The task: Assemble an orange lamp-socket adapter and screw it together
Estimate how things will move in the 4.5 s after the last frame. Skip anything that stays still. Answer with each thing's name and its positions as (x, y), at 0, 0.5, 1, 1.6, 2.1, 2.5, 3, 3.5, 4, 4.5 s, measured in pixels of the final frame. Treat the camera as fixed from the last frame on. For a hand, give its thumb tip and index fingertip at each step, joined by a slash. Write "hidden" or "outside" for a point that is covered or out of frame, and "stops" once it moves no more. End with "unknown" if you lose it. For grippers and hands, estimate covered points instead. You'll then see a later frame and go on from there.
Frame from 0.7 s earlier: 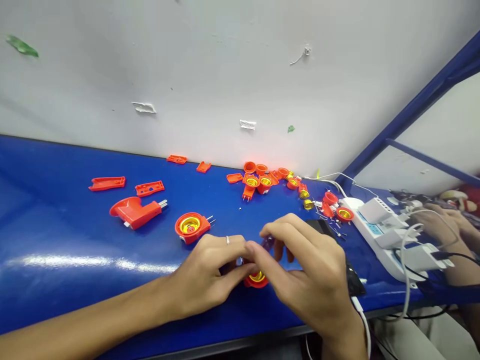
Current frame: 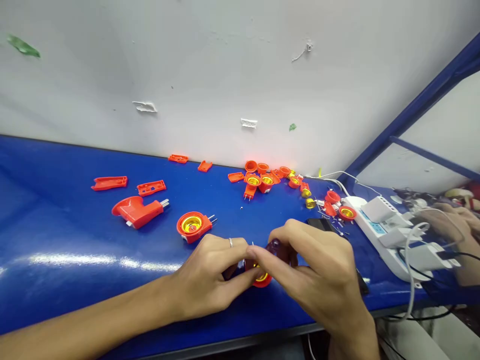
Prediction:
small purple-handled screwdriver: (274, 250) (269, 247) (265, 243) (266, 242) (265, 249) (273, 243) (274, 240) (267, 247) (270, 248) (275, 252)
left hand: (257, 261)/(257, 272) (254, 261)/(258, 275) (257, 258)/(261, 269) (256, 256)/(261, 269) (255, 256)/(261, 270) (255, 255)/(258, 269) (256, 291)/(260, 279) (266, 291)/(264, 269) (264, 291)/(267, 268) (262, 289)/(266, 271)
right hand: (255, 244)/(272, 255) (265, 247)/(266, 245) (270, 245)/(260, 228) (270, 248)/(261, 235) (263, 256)/(257, 241) (256, 247)/(265, 240) (266, 242)/(261, 224) (276, 242)/(260, 221) (266, 239)/(262, 223) (267, 245)/(267, 232)

